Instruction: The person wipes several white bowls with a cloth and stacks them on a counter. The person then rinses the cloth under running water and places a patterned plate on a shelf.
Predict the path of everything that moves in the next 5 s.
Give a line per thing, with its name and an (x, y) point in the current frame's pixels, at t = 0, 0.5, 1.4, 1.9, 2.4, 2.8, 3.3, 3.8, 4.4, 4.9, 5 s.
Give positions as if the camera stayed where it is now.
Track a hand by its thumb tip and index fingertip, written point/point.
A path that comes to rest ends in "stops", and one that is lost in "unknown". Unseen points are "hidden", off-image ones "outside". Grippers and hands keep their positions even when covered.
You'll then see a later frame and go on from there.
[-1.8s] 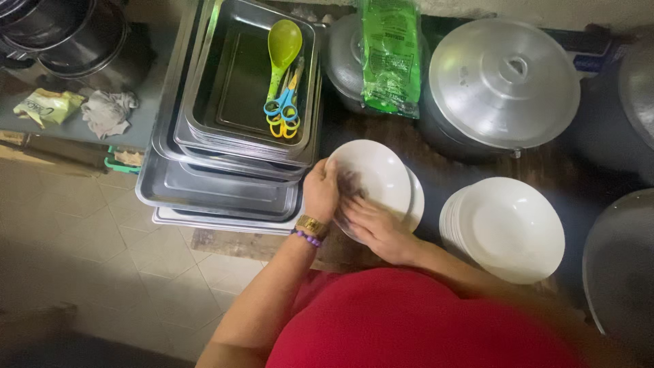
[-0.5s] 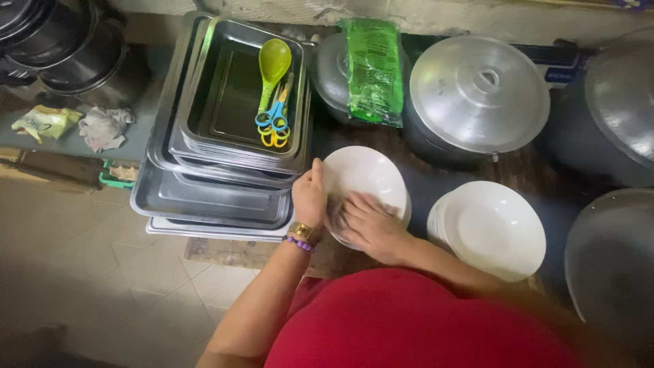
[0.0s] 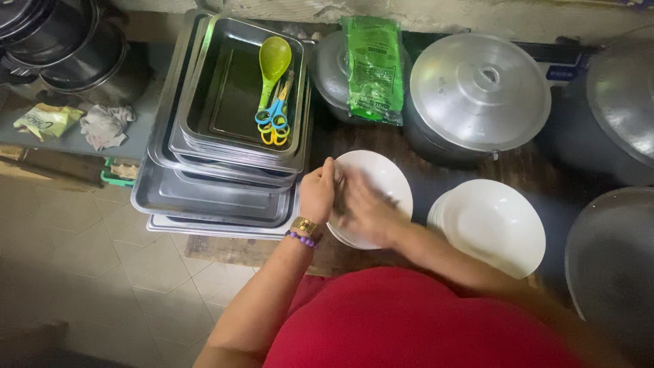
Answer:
pink and grey striped cloth: (341, 192) (421, 155) (363, 178) (347, 162) (405, 162) (341, 172) (399, 159) (491, 206) (479, 195) (461, 203) (454, 200)
white bowl: (370, 196) (383, 181) (371, 189) (366, 185) (367, 189) (370, 199) (399, 204) (440, 215) (447, 222) (439, 219) (436, 218)
left hand: (330, 161)/(335, 181) (326, 161)/(342, 171) (356, 169)/(362, 183) (338, 160)/(351, 174) (329, 155)/(336, 178) (336, 163)/(346, 182) (420, 225)/(397, 226) (427, 268)/(430, 261) (427, 272)/(428, 266) (421, 265)/(428, 258) (418, 262)/(430, 254)
right hand: (337, 222)/(346, 184) (408, 186)/(397, 147) (361, 196)/(369, 160) (357, 190)/(360, 159) (411, 175)/(401, 163) (353, 202)/(351, 171) (418, 152)/(400, 156) (469, 203)/(467, 188) (469, 201)/(481, 195) (450, 194)/(450, 188) (443, 200)/(444, 189)

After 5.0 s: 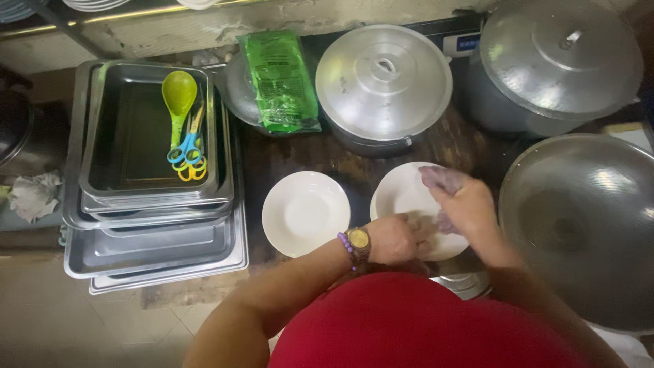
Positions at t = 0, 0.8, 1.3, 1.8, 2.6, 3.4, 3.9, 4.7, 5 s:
pink and grey striped cloth: (439, 189) (389, 187) (362, 186) (320, 197) (348, 163) (335, 181) (389, 154) (328, 168) (354, 182)
white bowl: (419, 210) (448, 210) stops
white bowl: (306, 214) (306, 214) (298, 194) (291, 186) (303, 190) (321, 194) (334, 184) (323, 182) (324, 188)
left hand: (412, 255)/(424, 246) (316, 192)/(313, 191) (315, 181)/(308, 174) (297, 174)/(304, 171) (305, 165)/(315, 169) (313, 158)/(324, 173) (309, 160)/(328, 167) (332, 160)/(339, 170) (338, 165)/(343, 180)
right hand: (428, 190)/(429, 179) (387, 188)/(386, 178) (360, 175)/(358, 167) (330, 218)/(323, 200) (344, 193)/(354, 152) (335, 212)/(341, 167) (373, 184)/(367, 154) (327, 184)/(327, 147) (349, 137)/(347, 136)

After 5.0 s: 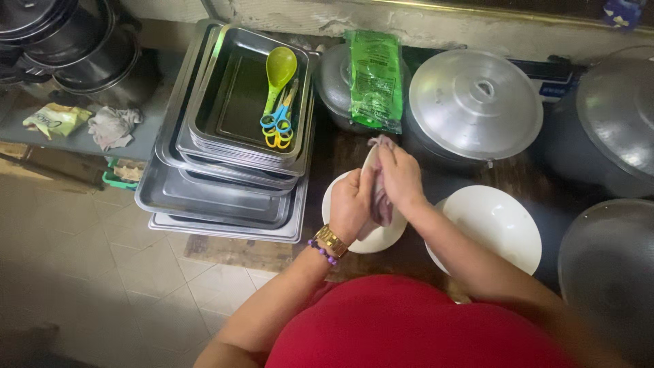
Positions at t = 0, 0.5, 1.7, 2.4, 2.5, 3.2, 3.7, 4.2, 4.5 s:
pink and grey striped cloth: (381, 189) (371, 184) hidden (512, 224) (510, 216) (473, 204) (448, 206) (449, 212) (378, 209)
white bowl: (372, 189) (356, 181) (402, 180) (475, 227) (474, 229) (468, 229) (481, 226) stops
left hand: (371, 170)/(370, 186) (312, 159)/(330, 160) (420, 204)/(412, 208) (454, 282)/(452, 270) (449, 276)/(451, 270) (452, 284)/(446, 267) (413, 244)/(414, 239) (346, 205)/(348, 195) (335, 203)/(333, 182)
right hand: (385, 143)/(379, 142) (378, 209)/(383, 176) (453, 165)/(415, 159) (492, 220)/(495, 210) (490, 223)/(502, 212) (466, 199)/(467, 195) (453, 219)/(459, 191) (455, 212)/(451, 203) (384, 215)/(383, 206)

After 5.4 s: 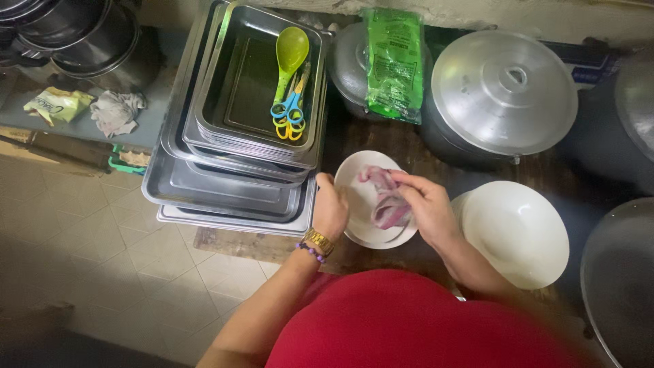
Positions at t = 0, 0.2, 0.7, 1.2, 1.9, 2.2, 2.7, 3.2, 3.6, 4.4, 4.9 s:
pink and grey striped cloth: (386, 197) (373, 197) (360, 182) (374, 196) (369, 182) (347, 188) (373, 167) (371, 180) (349, 210) (431, 167) (400, 184)
white bowl: (371, 196) (370, 195) (376, 186) (365, 187) (372, 192) (379, 196) (383, 194) (372, 191) (378, 200) (382, 194) (391, 183)
left hand: (341, 189)/(332, 182) (344, 183)/(345, 181) (335, 167)/(346, 173) (326, 164)/(335, 170) (331, 160)/(343, 176) (334, 160)/(344, 167) (341, 159)/(347, 175) (333, 154)/(340, 171) (337, 155)/(344, 177) (349, 163)/(356, 176) (386, 165)/(384, 181)
right hand: (401, 189)/(392, 179) (379, 197)/(376, 180) (372, 210)/(372, 184) (388, 209)/(382, 197) (375, 212)/(377, 179) (349, 221)/(345, 189) (376, 196)/(381, 165) (374, 214)/(378, 178) (359, 238)/(352, 214) (421, 169)/(425, 171) (404, 140)/(397, 151)

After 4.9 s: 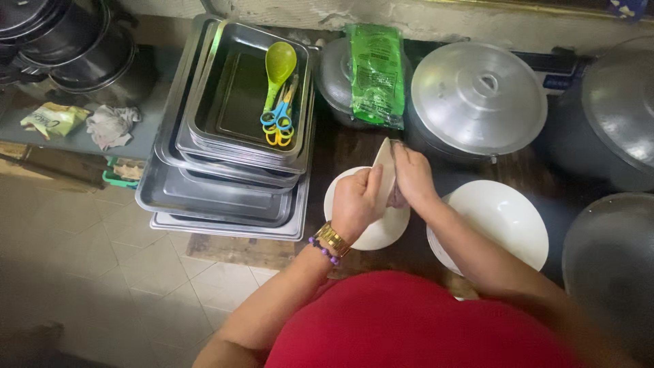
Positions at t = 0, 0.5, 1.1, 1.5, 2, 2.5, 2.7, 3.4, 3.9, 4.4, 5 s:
pink and grey striped cloth: (395, 186) (388, 192) (390, 163) (394, 198) (474, 233) (531, 209) (525, 205) (468, 223) (440, 199) (371, 207) (372, 206)
white bowl: (382, 179) (358, 163) (368, 187) (394, 186) (431, 205) (470, 224) (469, 230) (466, 233) (493, 232) stops
left hand: (379, 167)/(379, 183) (310, 137)/(331, 153) (339, 153)/(349, 173) (389, 186)/(380, 200) (412, 254)/(416, 248) (433, 264)/(442, 261) (435, 270)/(446, 266) (448, 293)/(445, 274) (399, 239)/(405, 232) (351, 217)/(326, 189) (344, 215)/(329, 198)
right hand: (396, 143)/(391, 155) (398, 198)/(398, 172) (361, 197)/(353, 179) (405, 153)/(381, 153) (455, 186)/(447, 192) (557, 160)/(550, 177) (556, 151)/(549, 173) (476, 173)/(477, 192) (467, 152)/(457, 168) (369, 199)/(381, 174) (384, 195)/(381, 189)

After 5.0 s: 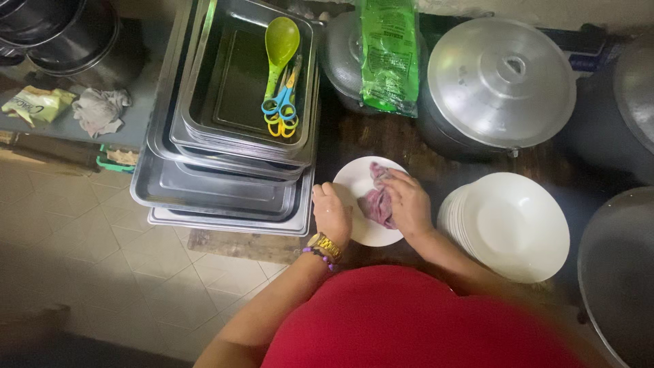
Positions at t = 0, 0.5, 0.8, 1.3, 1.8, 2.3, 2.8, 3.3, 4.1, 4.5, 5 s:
pink and grey striped cloth: (377, 199) (381, 184) (358, 175) (378, 166) (386, 151) (376, 180) (404, 185) (433, 190) (359, 158) (408, 161) (415, 159)
white bowl: (372, 201) (364, 203) (380, 203) (381, 209) (374, 215) (360, 212) (374, 219) (386, 219) (375, 225) (383, 215) (466, 253)
left hand: (347, 208)/(333, 190) (337, 188)/(336, 186) (334, 176)/(348, 191) (336, 173)/(348, 178) (332, 172)/(341, 183) (318, 165)/(330, 183) (320, 157)/(344, 174) (326, 163)/(345, 167) (352, 155)/(362, 174) (317, 148)/(338, 151) (411, 187)/(398, 210)
right hand: (390, 189)/(386, 182) (399, 180)/(396, 166) (349, 204)/(345, 178) (362, 192)/(368, 154) (379, 182)/(387, 144) (380, 202)/(375, 178) (365, 223)/(352, 196) (414, 166)/(416, 160) (369, 174)/(368, 151) (412, 176)/(409, 153) (441, 153)/(419, 150)

